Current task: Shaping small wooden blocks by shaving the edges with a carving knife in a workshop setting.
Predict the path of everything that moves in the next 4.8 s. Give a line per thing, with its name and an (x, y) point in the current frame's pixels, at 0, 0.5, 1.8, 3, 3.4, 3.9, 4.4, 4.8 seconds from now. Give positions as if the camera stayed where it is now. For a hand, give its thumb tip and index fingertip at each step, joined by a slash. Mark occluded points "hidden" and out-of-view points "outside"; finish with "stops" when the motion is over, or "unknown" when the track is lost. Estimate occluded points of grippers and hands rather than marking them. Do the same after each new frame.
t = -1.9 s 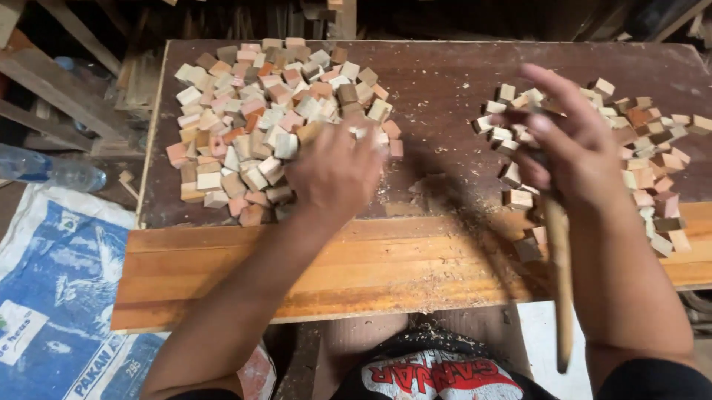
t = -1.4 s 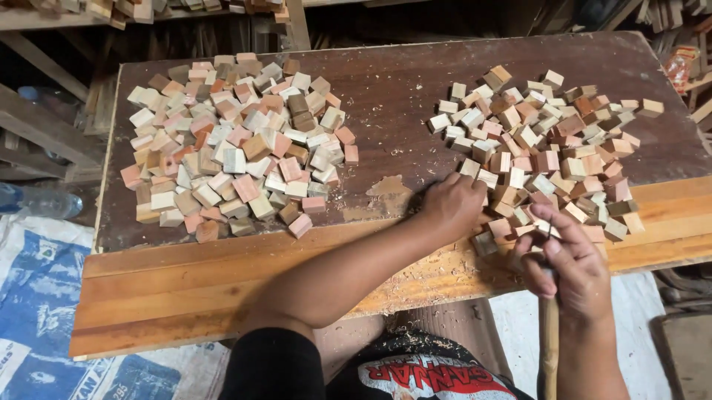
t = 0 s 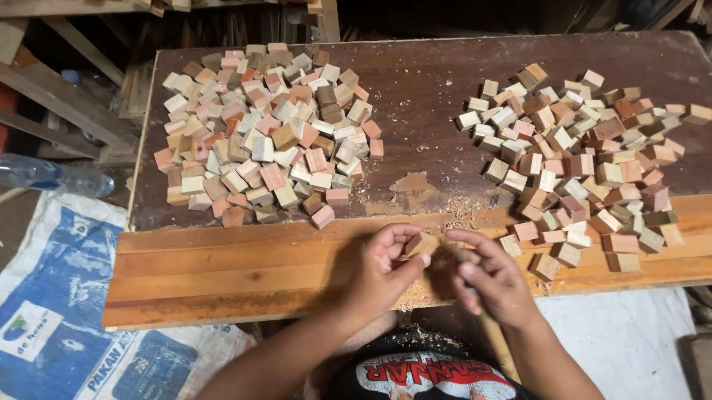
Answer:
carving knife with long curved wooden handle: (489, 324) (467, 324) (468, 322) (472, 309) (468, 324) (466, 326) (465, 326) (472, 313)
small tan wooden block: (421, 246) (420, 241) (406, 242) (412, 248) (399, 250) (409, 247) (409, 245) (407, 239)
left hand: (427, 260)/(420, 231) (418, 264)/(412, 238) (405, 263)/(402, 236) (414, 267)/(420, 242) (417, 265)/(410, 239) (413, 275)/(409, 242) (411, 273)/(409, 239) (405, 257)/(413, 232)
right hand: (465, 265)/(453, 233) (426, 271)/(417, 230) (437, 274)/(417, 236) (446, 256)/(430, 233) (441, 279)/(419, 253) (431, 281)/(415, 237) (427, 281)/(414, 240) (449, 263)/(431, 234)

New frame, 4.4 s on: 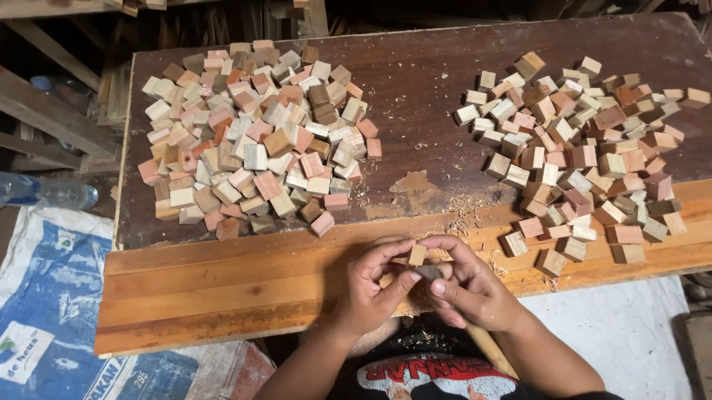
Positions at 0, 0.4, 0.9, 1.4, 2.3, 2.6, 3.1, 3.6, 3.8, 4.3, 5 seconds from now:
carving knife with long curved wooden handle: (474, 330) (480, 316) (479, 322) (485, 311) (471, 327) (474, 324) (471, 323) (471, 324) (473, 321) (497, 317) (483, 325)
left hand: (417, 277)/(413, 243) (410, 262)/(417, 235) (409, 266)/(416, 244) (411, 260)/(417, 232) (418, 270)/(413, 240) (418, 265)/(411, 241) (416, 262)/(411, 247) (416, 262)/(409, 245) (416, 260)/(410, 244) (411, 281)/(408, 263) (415, 274)/(415, 240)
right hand: (433, 285)/(418, 243) (454, 265)/(434, 236) (445, 275)/(425, 246) (459, 258)/(437, 231) (430, 279)/(420, 235) (432, 274)/(420, 230) (429, 271)/(415, 231) (431, 275)/(416, 233) (434, 272)/(420, 233) (472, 253)/(451, 223) (454, 272)/(436, 248)

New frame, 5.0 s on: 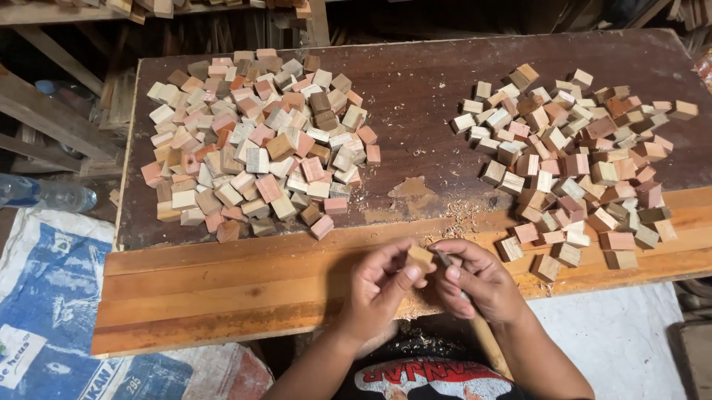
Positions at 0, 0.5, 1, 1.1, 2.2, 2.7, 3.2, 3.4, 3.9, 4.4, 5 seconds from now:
carving knife with long curved wooden handle: (479, 324) (474, 334) (477, 317) (477, 323) (486, 302) (415, 206) (554, 237) (561, 282) (501, 318) (484, 334) (499, 335)
small tan wooden block: (419, 259) (419, 259) (415, 257) (412, 256) (397, 245) hidden hidden hidden hidden hidden hidden
small cream wooden block: (463, 122) (463, 122) (463, 122) (463, 122) (463, 122) (463, 122) (463, 122) (469, 121) (435, 243) (432, 256) (430, 266)
left hand: (413, 274)/(413, 242) (417, 280)/(414, 251) (406, 268)/(415, 244) (400, 265)/(410, 241) (395, 255)/(390, 231) (307, 134)/(305, 126) (449, 133)/(453, 122) (460, 132)/(463, 128) (431, 256)/(432, 224) (429, 270)/(423, 251) (426, 273)/(427, 252)
right hand: (451, 273)/(433, 250) (440, 289)/(421, 242) (451, 269)/(431, 240) (448, 273)/(427, 234) (449, 234)/(429, 199) (336, 118)/(328, 99) (531, 133)/(521, 101) (541, 208)/(525, 175) (475, 256)/(463, 224) (438, 279)/(426, 245) (469, 280)/(446, 242)

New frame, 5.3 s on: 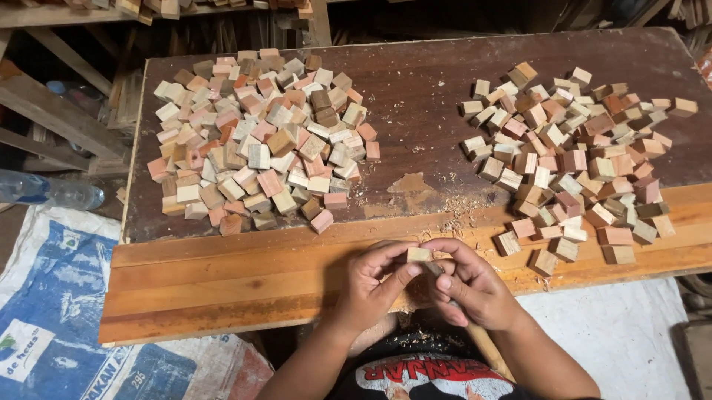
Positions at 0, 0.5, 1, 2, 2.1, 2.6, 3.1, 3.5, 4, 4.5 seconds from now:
carving knife with long curved wooden handle: (476, 331) (476, 330) (479, 326) (481, 319) (477, 323) (474, 315) (475, 322) (464, 330) (467, 322) (468, 333)
small cream wooden block: (418, 256) (421, 262) (414, 256) (414, 252) (415, 255) (426, 279) (403, 249) (400, 251) (400, 253) (411, 262)
left hand: (416, 272)/(416, 247) (416, 279)/(414, 254) (425, 273)/(419, 241) (410, 265)/(416, 240) (405, 266)/(408, 243) (417, 279)/(428, 268) (413, 262)/(399, 234) (404, 268)/(395, 242) (407, 267)/(400, 248) (410, 280)/(406, 247)
right hand: (440, 280)/(422, 247) (444, 281)/(425, 256) (452, 276)/(432, 250) (451, 269)/(432, 236) (444, 276)/(424, 237) (441, 267)/(423, 246) (445, 272)/(422, 247) (419, 280)/(407, 236) (427, 274)/(408, 244) (438, 285)/(419, 245)

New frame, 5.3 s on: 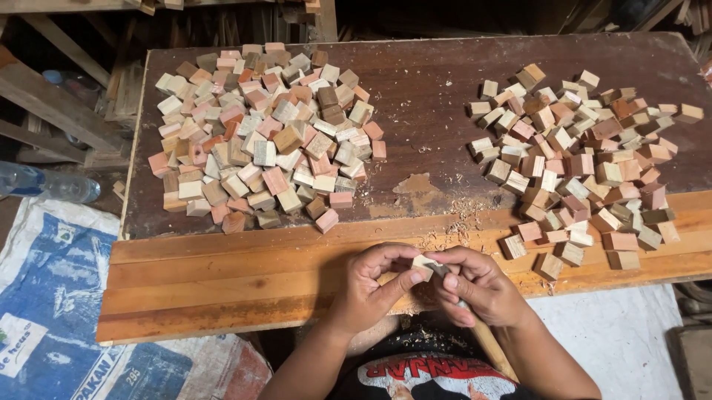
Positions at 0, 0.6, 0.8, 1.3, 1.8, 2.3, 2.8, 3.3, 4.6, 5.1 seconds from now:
carving knife with long curved wooden handle: (478, 328) (478, 325) (482, 332) (483, 327) (483, 317) (484, 325) (483, 314) (433, 224) (551, 318) (501, 324)
small cream wooden block: (423, 266) (422, 259) (427, 260) (429, 264) (430, 262) (423, 259) (433, 271) (285, 154) hidden hidden
small beige wooden block: (479, 147) (479, 147) (479, 147) (479, 147) (479, 147) (479, 147) (479, 147) (479, 147) (489, 150) (442, 240)
left hand: (420, 280)/(418, 256) (429, 277)/(415, 248) (426, 281)/(421, 247) (428, 282)/(426, 259) (425, 275)/(426, 257) (419, 270)/(422, 246) (425, 279)/(432, 259) (275, 160)/(270, 142) (474, 151)/(480, 147) (436, 258)/(434, 233)
right hand: (450, 282)/(432, 257) (458, 282)/(434, 256) (452, 286)/(433, 237) (456, 278)/(435, 252) (453, 265)/(437, 240) (457, 274)/(437, 236) (457, 258)/(440, 234) (361, 143)/(343, 107) (540, 260)/(527, 230) (457, 269)/(444, 228)

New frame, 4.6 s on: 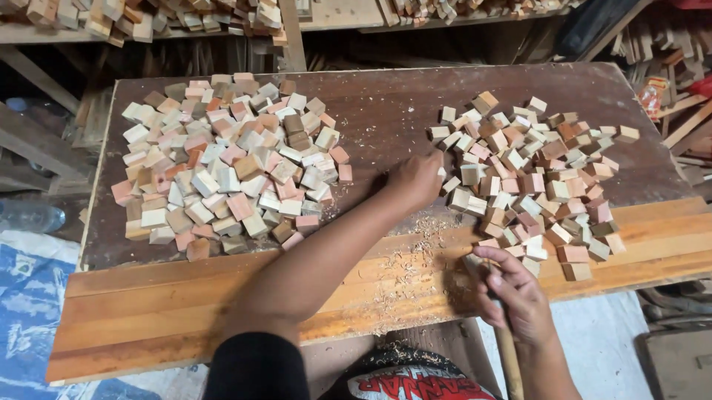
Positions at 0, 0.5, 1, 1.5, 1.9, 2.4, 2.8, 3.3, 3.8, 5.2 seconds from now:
carving knife with long curved wooden handle: (503, 333) (453, 344) (458, 317) (465, 300) (458, 308) (457, 305) (457, 304) (449, 315) (449, 309) (442, 325)
small beige wooden block: (441, 172) (391, 264) (399, 268) (406, 258) (408, 255) (406, 254) (393, 254) (393, 256) (388, 249) (366, 263)
left hand: (428, 173)/(434, 169) (391, 282)/(387, 257) (403, 281)/(399, 260) (410, 272)/(399, 249) (403, 273)/(399, 250) (406, 273)/(399, 250) (390, 262)/(387, 237) (394, 278)/(387, 248) (386, 269)/(383, 246) (376, 272)/(363, 247)
right hand: (490, 277)/(477, 249) (410, 292)/(398, 252) (423, 268)/(407, 244) (428, 257)/(411, 237) (421, 274)/(402, 250) (428, 274)/(405, 247) (429, 265)/(407, 248) (413, 279)/(393, 248) (409, 269)/(392, 240) (403, 280)/(386, 244)

